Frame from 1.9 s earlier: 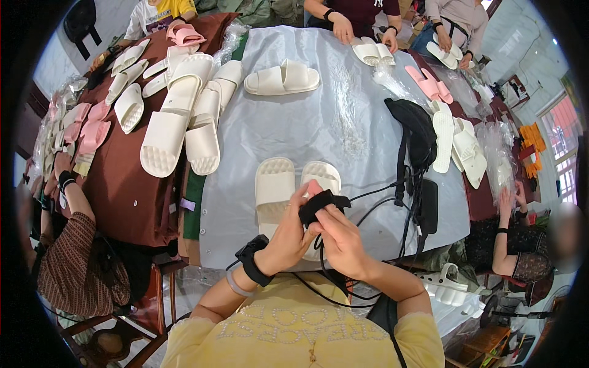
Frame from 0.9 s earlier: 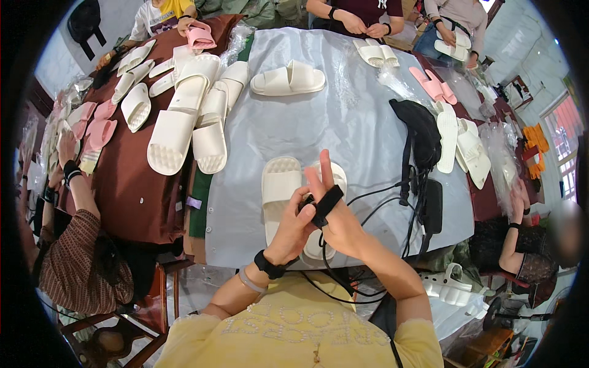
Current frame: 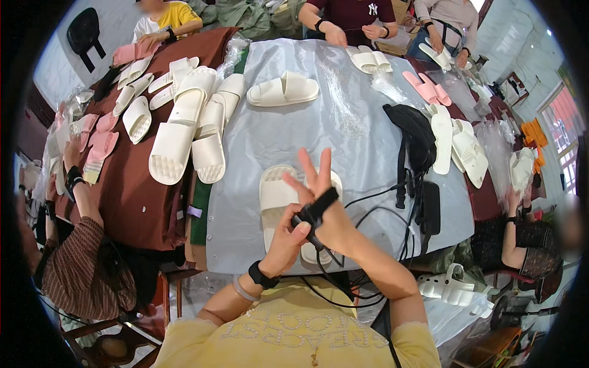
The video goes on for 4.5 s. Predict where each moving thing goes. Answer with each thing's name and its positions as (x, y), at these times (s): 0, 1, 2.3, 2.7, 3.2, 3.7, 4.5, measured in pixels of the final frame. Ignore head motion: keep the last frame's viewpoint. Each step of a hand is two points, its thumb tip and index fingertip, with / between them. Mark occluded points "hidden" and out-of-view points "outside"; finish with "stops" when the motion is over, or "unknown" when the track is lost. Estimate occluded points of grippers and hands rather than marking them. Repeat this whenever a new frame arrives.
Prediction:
left hand: (306, 221)/(309, 213) (294, 212)/(294, 194) (302, 202)/(292, 181) (297, 207)/(291, 187) (306, 219)/(299, 194) (294, 222)/(307, 211) (329, 266)/(327, 253)
right hand: (299, 212)/(320, 154) (273, 205)/(267, 176) (243, 171)/(246, 129) (245, 159)/(261, 111) (247, 160)/(253, 137) (244, 278)/(219, 272) (262, 309)/(240, 300)

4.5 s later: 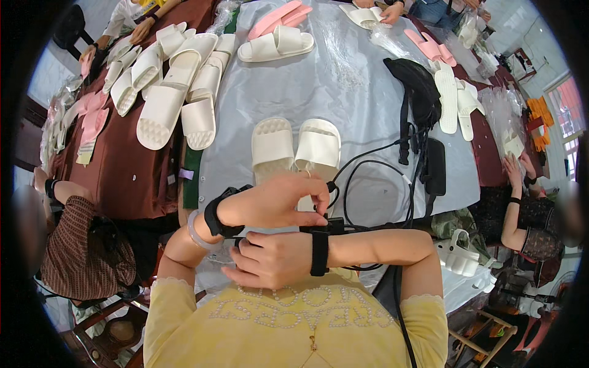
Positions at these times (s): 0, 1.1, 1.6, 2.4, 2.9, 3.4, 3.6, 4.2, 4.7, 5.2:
left hand: (324, 223)/(322, 209) (322, 201)/(336, 182) (337, 170)/(334, 152) (350, 187)/(351, 151) (341, 191)/(345, 148) (343, 199)/(361, 135) (324, 184)/(337, 116) (342, 229)/(362, 197) (370, 190)/(370, 183) (360, 203)/(374, 199)
right hand: (254, 274)/(230, 265) (273, 169)/(263, 150) (301, 100)/(298, 86) (278, 90)/(263, 71) (297, 64)/(291, 49) (249, 119)/(246, 106) (246, 174)/(240, 158) (269, 220)/(271, 219) (274, 234)/(274, 233) (295, 214)/(294, 212)

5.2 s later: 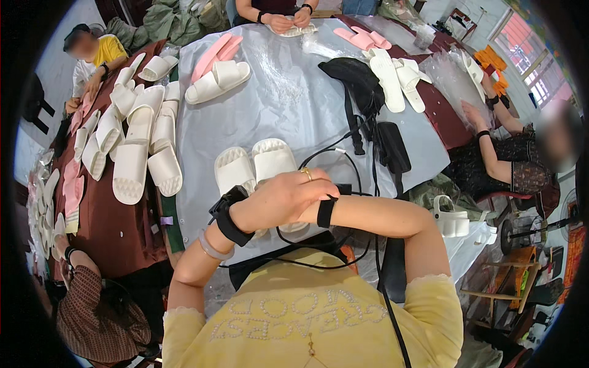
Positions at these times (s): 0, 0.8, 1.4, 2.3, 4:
left hand: (319, 200)/(330, 192) (308, 180)/(284, 158) (341, 201)/(336, 170) (299, 250)/(302, 232) (352, 231)/(360, 219)
right hand: (271, 230)/(270, 228) (270, 81)/(260, 77) (272, 117)/(256, 104) (316, 201)/(305, 183) (562, 88)/(548, 70)

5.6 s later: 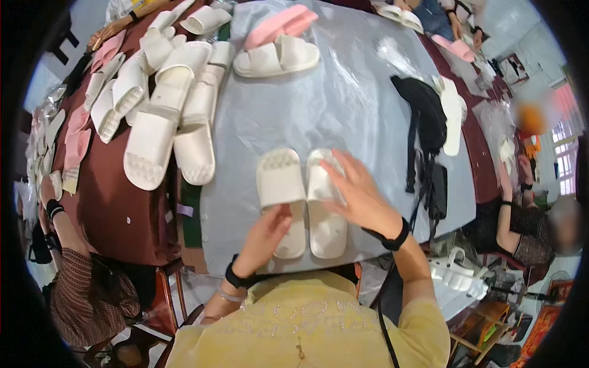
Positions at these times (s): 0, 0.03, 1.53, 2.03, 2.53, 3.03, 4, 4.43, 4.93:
thin clear plastic tie: hidden hidden hidden (347, 235) (314, 262) (320, 227) (330, 253) (320, 268) (284, 277)
left hand: (289, 224)/(288, 209) (292, 225)/(289, 207) (344, 248)/(368, 233) (210, 238)/(233, 235) (311, 269)/(319, 263) (306, 231)/(309, 224) (284, 257)/(275, 240) (319, 283)/(325, 262) (241, 282)/(252, 280)
right hand: (336, 193)/(332, 167) (330, 196)/(325, 169) (428, 268)/(414, 257) (364, 222)/(357, 213) (327, 265)/(322, 264) (330, 230)/(335, 219) (379, 246)/(378, 240) (334, 274)/(329, 268) (337, 273)/(325, 268)

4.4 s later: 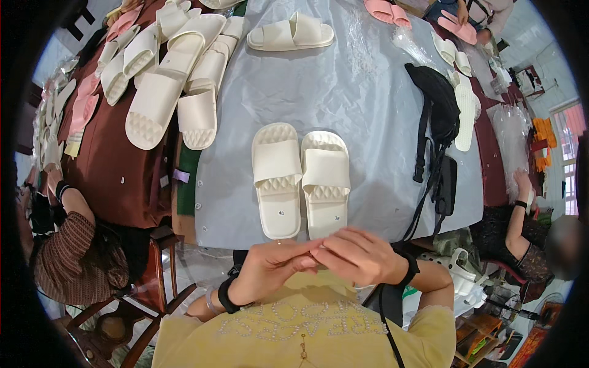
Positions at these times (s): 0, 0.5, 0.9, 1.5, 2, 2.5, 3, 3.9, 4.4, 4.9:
white slide slipper: (277, 179) (277, 179) (277, 179) (277, 179) (277, 179) (277, 179) (273, 199) (277, 200) (269, 207) (276, 210)
thin clear plastic tie: (315, 247) (276, 255) (310, 210) (361, 143) (335, 114) (294, 143) (297, 169) hidden hidden hidden
left hand: (312, 264)/(321, 242) (228, 255)/(240, 254) (286, 218)/(292, 212) (294, 213)/(293, 210) (273, 200)/(277, 199) (279, 192)/(280, 188) (289, 198)/(293, 198) (271, 203)/(273, 189) (268, 204)/(266, 194) (273, 203)/(273, 193)
right hand: (330, 256)/(324, 247) (333, 258)/(322, 251) (333, 214)/(328, 210) (363, 143)/(367, 145) (332, 119)/(330, 120) (296, 143)/(295, 144) (305, 178)/(303, 180) (292, 181)/(288, 180) (294, 195)/(283, 194) (297, 195)/(285, 197)

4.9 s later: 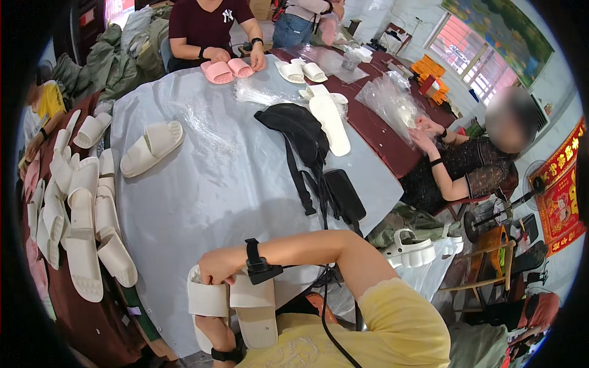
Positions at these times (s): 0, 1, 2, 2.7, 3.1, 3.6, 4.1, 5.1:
white slide slipper: (209, 306) (202, 304) (190, 312) (178, 319) stops
thin clear plastic tie: hidden hidden hidden (210, 258) (211, 277) (187, 262) (202, 270) (229, 286)
left hand: (208, 300)/(204, 291) (187, 300)/(198, 281) (180, 297)/(199, 279) (214, 268)/(214, 261) (197, 286)/(195, 282) (168, 292)/(170, 282) (192, 270)/(194, 265) (218, 293)/(218, 292)
right hand: (221, 284)/(214, 290) (217, 281)/(209, 280) (212, 281)/(212, 277) (214, 257)/(214, 253) (219, 256)/(212, 256) (200, 239)/(198, 241) (216, 269)/(211, 267) (235, 274)/(232, 271)

